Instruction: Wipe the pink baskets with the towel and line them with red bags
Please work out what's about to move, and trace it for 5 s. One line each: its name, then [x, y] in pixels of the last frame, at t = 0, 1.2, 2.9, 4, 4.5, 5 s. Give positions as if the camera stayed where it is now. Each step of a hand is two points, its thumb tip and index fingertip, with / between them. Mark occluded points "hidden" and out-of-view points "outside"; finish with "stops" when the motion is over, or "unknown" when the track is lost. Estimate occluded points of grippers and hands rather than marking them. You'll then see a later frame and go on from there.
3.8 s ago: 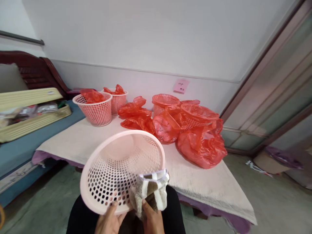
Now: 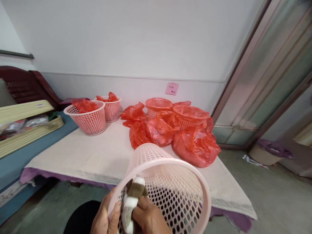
pink perforated plastic basket: [160, 192] [156, 188] [160, 193] [155, 191] [156, 189] [153, 187]
brown and white striped towel: [133, 200] [131, 192] [136, 209] [142, 181] [136, 190] [129, 203]
left hand: [117, 205]/[118, 191] [118, 201]/[119, 191] [121, 190]/[126, 179] [119, 204]/[124, 189] [121, 204]/[125, 187] [115, 194]/[121, 183]
right hand: [133, 222]/[128, 221] [128, 229]/[123, 198] [137, 230]/[130, 220] [144, 185]/[140, 176] [136, 171]/[135, 162] [129, 230]/[122, 219]

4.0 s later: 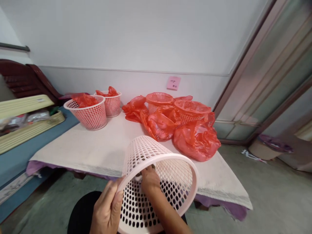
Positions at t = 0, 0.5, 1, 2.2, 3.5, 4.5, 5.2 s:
pink perforated plastic basket: [155, 182] [156, 181] [153, 178] [151, 176] [153, 171] [152, 181] [156, 173]
brown and white striped towel: [142, 173] [137, 181] [130, 193] [126, 188] [134, 190] hidden [134, 192]
left hand: [120, 193]/[125, 180] [122, 193]/[126, 179] [117, 185]/[122, 174] [115, 183]/[118, 173] [125, 173]/[126, 164] [120, 190]/[125, 179] [131, 166]/[133, 158]
right hand: [144, 177]/[140, 169] [136, 164]/[136, 156] [130, 217]/[123, 208] [124, 208]/[121, 187] [136, 207]/[133, 194] [141, 163]/[138, 158] [132, 209]/[134, 192]

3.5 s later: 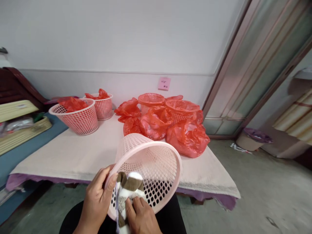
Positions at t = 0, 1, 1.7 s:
pink perforated plastic basket: [145, 172] [144, 182] [148, 174]
left hand: [116, 177]/[117, 168] [111, 195]/[116, 183] [122, 169]/[124, 161]
right hand: [131, 211]/[126, 197] [135, 166]/[132, 160] [127, 214]/[127, 196]

